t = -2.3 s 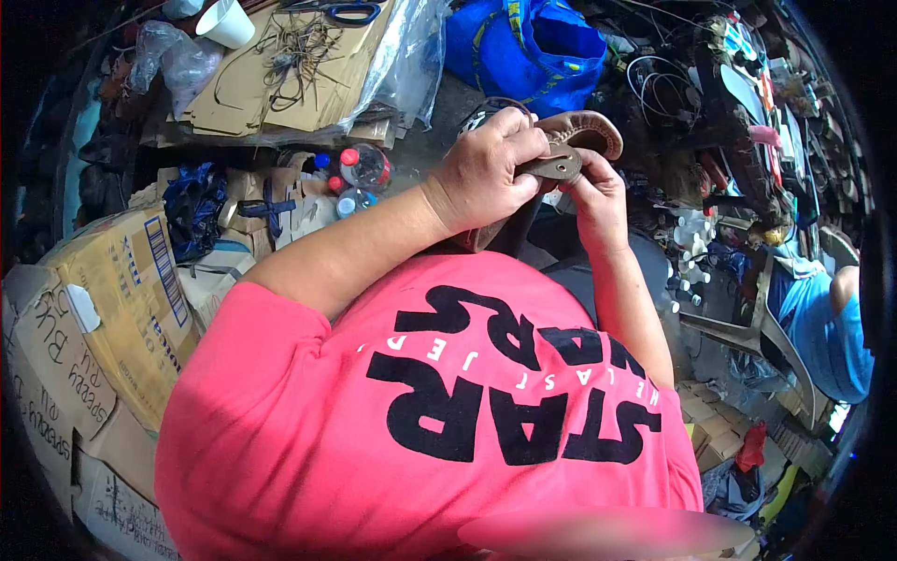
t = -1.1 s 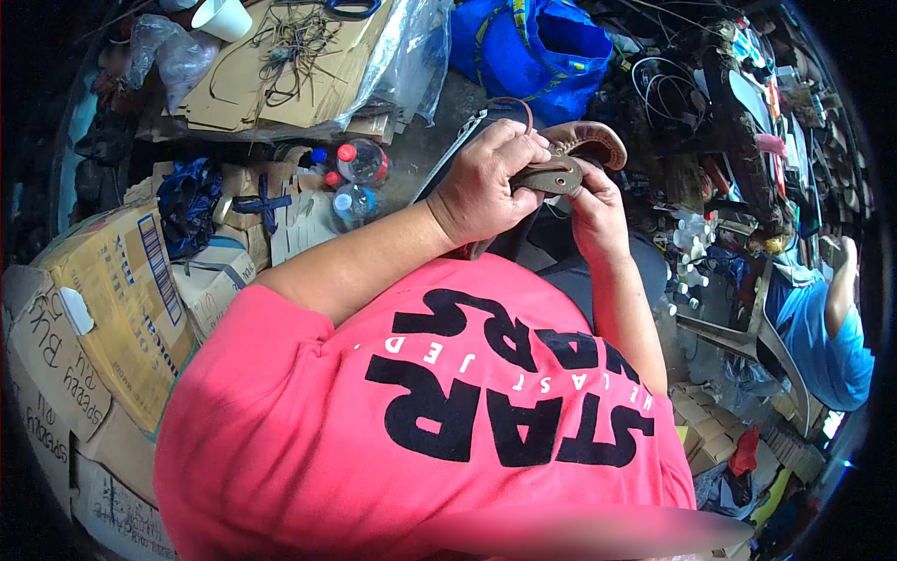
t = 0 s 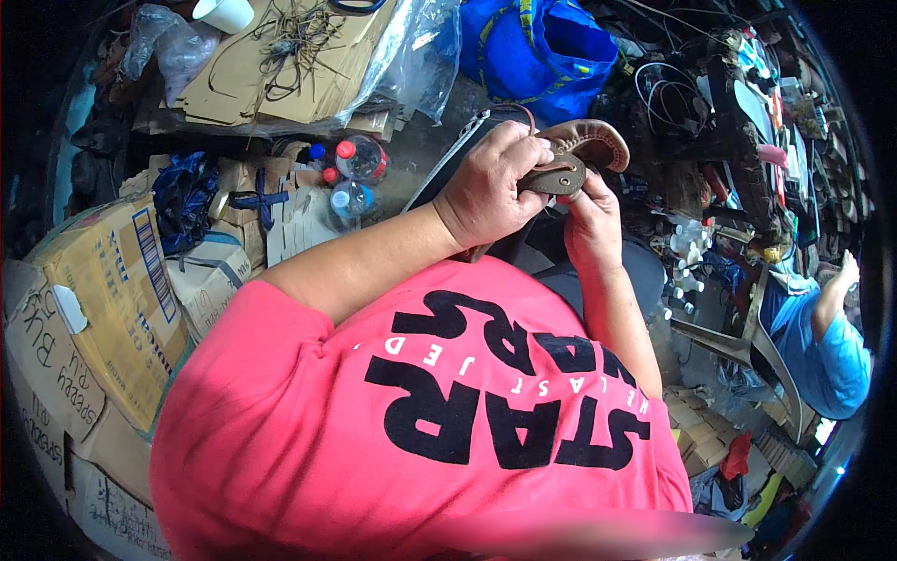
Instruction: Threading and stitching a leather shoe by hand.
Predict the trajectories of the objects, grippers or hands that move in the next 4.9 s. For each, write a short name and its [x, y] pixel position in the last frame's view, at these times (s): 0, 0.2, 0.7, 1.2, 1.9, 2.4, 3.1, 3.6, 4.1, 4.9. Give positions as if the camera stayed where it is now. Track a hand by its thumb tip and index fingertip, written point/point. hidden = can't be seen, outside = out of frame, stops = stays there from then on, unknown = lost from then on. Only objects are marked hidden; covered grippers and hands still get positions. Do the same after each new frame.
brown leather moccasin shoe: [554, 173] [557, 173] [547, 167] [511, 189] [510, 188] [516, 201] [516, 190] [510, 190] [528, 196] [585, 163]
left hand: [541, 182]/[550, 154] [538, 185]/[550, 156] [535, 155]/[547, 118] [502, 142]/[508, 137] [513, 151]/[519, 149] [522, 164]/[515, 146] [512, 154]/[517, 149] [512, 154]/[519, 150] [536, 147]/[534, 134] [550, 172]/[573, 153]
right hand: [561, 180]/[552, 162] [561, 180]/[552, 163] [559, 171]/[559, 155] [543, 172]/[527, 144] [552, 180]/[540, 166] [543, 177]/[543, 167] [562, 178]/[542, 165] [555, 167]/[536, 163] [561, 171]/[560, 161] [581, 172]/[582, 155]

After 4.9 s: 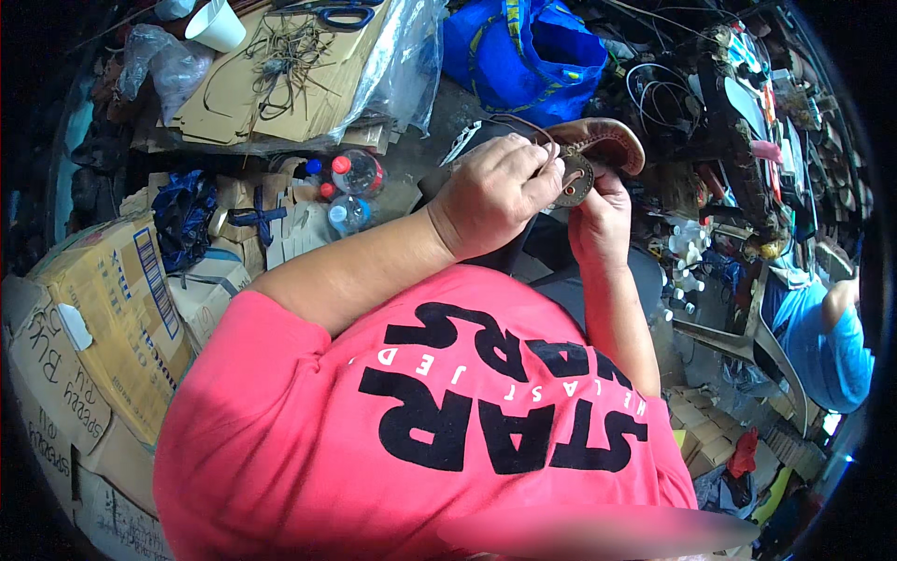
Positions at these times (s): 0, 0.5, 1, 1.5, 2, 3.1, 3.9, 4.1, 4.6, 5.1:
brown leather moccasin shoe: [575, 171] [573, 170] [575, 166] [573, 162] [492, 207] [488, 201] [490, 205] [495, 210] stops
left hand: [541, 182]/[562, 162] [532, 182]/[561, 162] [538, 178]/[565, 155] [540, 176]/[559, 158] [492, 168]/[496, 151] [498, 165]/[502, 155] [501, 170]/[505, 153] [505, 178]/[508, 152] [513, 175]/[517, 163] [512, 175]/[514, 161]
right hand: [572, 180]/[572, 162] [574, 176]/[567, 159] [573, 179]/[566, 158] [566, 168]/[566, 159] [527, 181]/[523, 169] [528, 182]/[529, 176] [533, 168]/[528, 151] [535, 184]/[519, 171] [552, 188]/[539, 176] [545, 192]/[544, 177]

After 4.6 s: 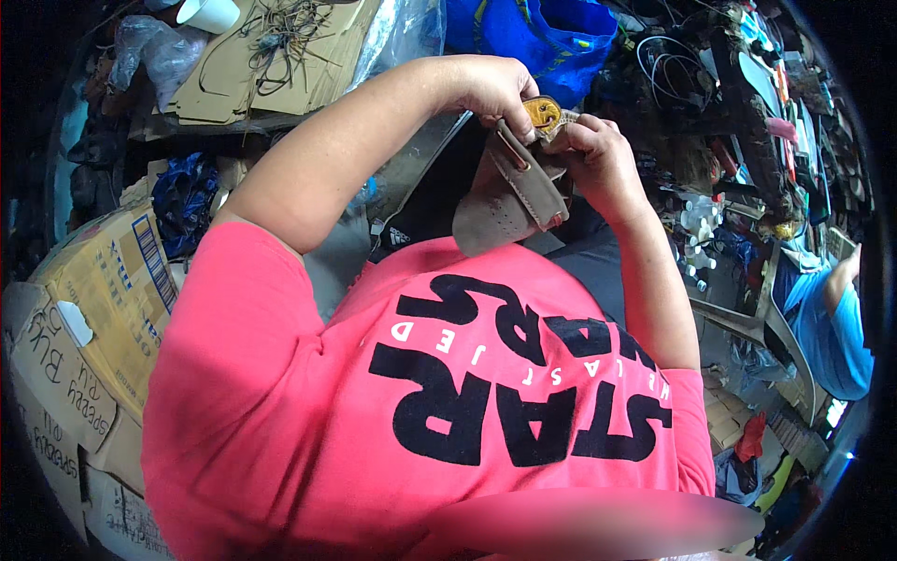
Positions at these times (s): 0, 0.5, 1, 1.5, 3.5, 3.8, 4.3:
brown leather moccasin shoe: [519, 177] [513, 176] [519, 184] [532, 192] [571, 133] [571, 135] [559, 139]
left hand: [525, 143]/[528, 131] [524, 143]/[525, 129] [528, 151]/[528, 127] [545, 145]/[542, 130] [549, 152]/[563, 123] [552, 151]/[565, 124] [531, 133]/[554, 117]
right hand: [565, 157]/[552, 145] [559, 161]/[557, 145] [562, 156]/[561, 142] [560, 145]/[558, 136] [574, 141]/[577, 132] [579, 146]/[583, 134] [580, 141]/[580, 122]

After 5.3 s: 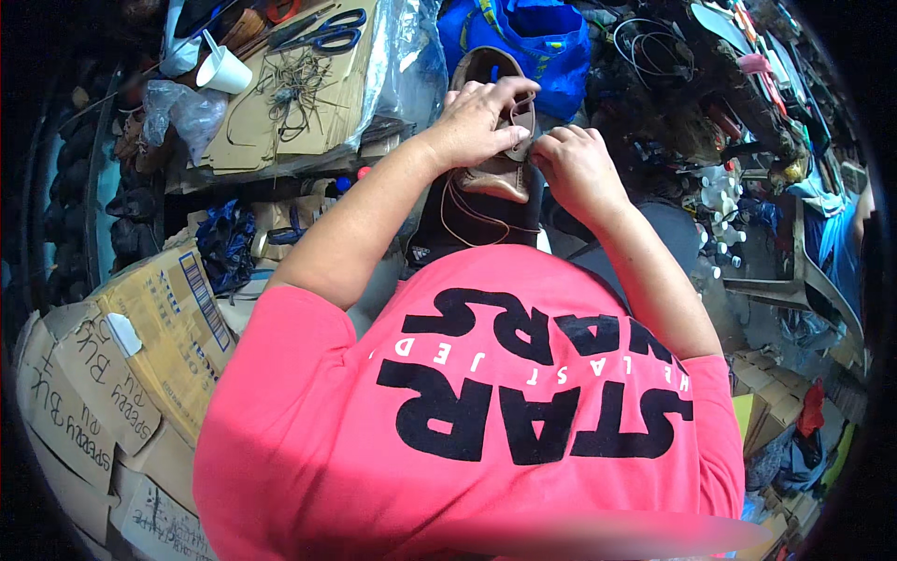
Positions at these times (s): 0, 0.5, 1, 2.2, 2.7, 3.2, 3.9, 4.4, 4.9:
brown leather moccasin shoe: [498, 129] [495, 132] [465, 119] [456, 132] [453, 132] [491, 164] [463, 67] [418, 114] [474, 123]
long stitching thread with needle: [451, 222] [453, 217] [530, 163] [601, 189] [581, 214] [564, 129] [613, 176] [555, 226] [645, 178]
left hand: [523, 134]/[531, 106] [528, 138]/[516, 124] [491, 112]/[483, 115] [474, 132]/[482, 124] [487, 116]/[476, 117] [510, 127]/[502, 144] [483, 28]/[471, 43] [443, 70]/[440, 75] [489, 124]/[471, 92]
right hand: [546, 159]/[542, 158] [564, 174]/[553, 168] [589, 208]/[581, 204] [694, 237]/[701, 249] [704, 253]/[705, 239] [600, 93]/[581, 82] [671, 265]/[665, 259] [654, 281]/[666, 266] [802, 314]/[812, 289]

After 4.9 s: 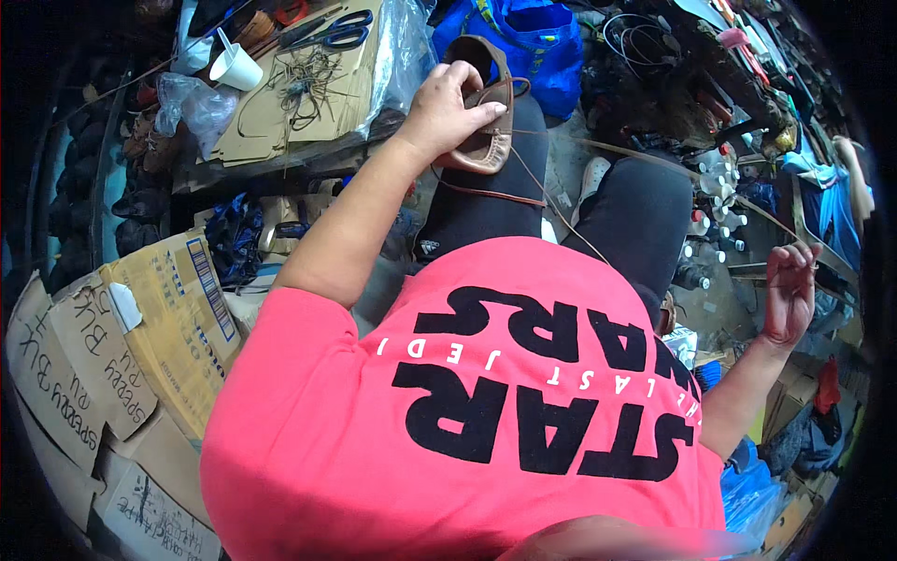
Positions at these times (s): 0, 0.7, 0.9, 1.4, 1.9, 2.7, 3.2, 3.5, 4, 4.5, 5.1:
brown leather moccasin shoe: [479, 109] [486, 111] [489, 112] [487, 114] [492, 112] [511, 124] [511, 121] [513, 123] [515, 123] [507, 117] [497, 113]
long stitching thread with needle: [645, 157] [627, 183] [586, 192] [531, 169] [539, 175] [560, 186] [560, 189] [563, 195] [563, 200] [545, 140] [550, 199]
left hand: [494, 109]/[476, 81] [487, 123]/[493, 107] [491, 126]/[488, 115] [494, 125]/[485, 117] [500, 124]/[501, 119] [527, 133]/[547, 127] [532, 130]/[549, 126] [537, 131]/[552, 125] [536, 130]/[554, 125] [533, 127]/[542, 123] [491, 129]/[503, 118]
right hand: [810, 270]/[816, 244] [816, 218]/[808, 185] [638, 142]/[626, 132] [531, 137]/[525, 127] [533, 136]/[530, 128] [561, 154]/[557, 144] [559, 144]/[554, 136] [564, 144]/[556, 134] [563, 141]/[555, 131] [562, 141]/[563, 139] [532, 140]/[546, 113]

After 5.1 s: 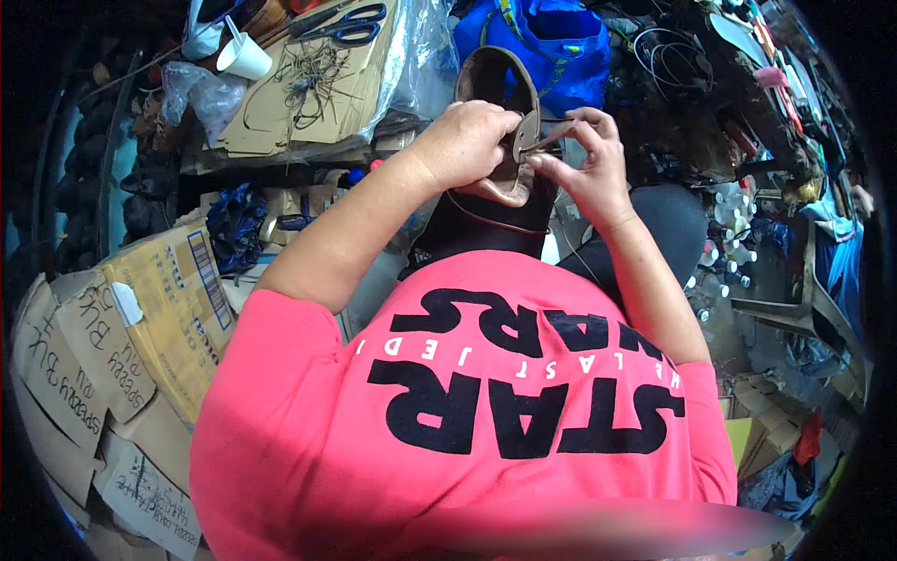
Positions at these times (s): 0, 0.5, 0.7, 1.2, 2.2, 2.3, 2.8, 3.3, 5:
brown leather moccasin shoe: [505, 129] [497, 137] [500, 134] [496, 136] [501, 141] [501, 141] [495, 138] [491, 139] [483, 129]
long stitching thread with needle: [549, 224] [479, 165] [428, 134] [323, 109] [527, 153] [527, 153] [521, 147] [512, 142] [633, 178]
left hand: [497, 146]/[511, 134] [439, 159]/[448, 152] [370, 131]/[372, 128] [126, 107]/[115, 129] [504, 153]/[515, 146] [504, 153]/[515, 147] [500, 144]/[509, 141] [494, 139]/[503, 137] [504, 133]/[501, 129]
right hand: [539, 162]/[556, 134] [514, 172]/[512, 116] [514, 173]/[512, 98] [511, 178]/[506, 96] [562, 157]/[557, 127] [562, 158]/[557, 127] [564, 157]/[561, 147] [531, 160]/[528, 138] [800, 244]/[796, 230]

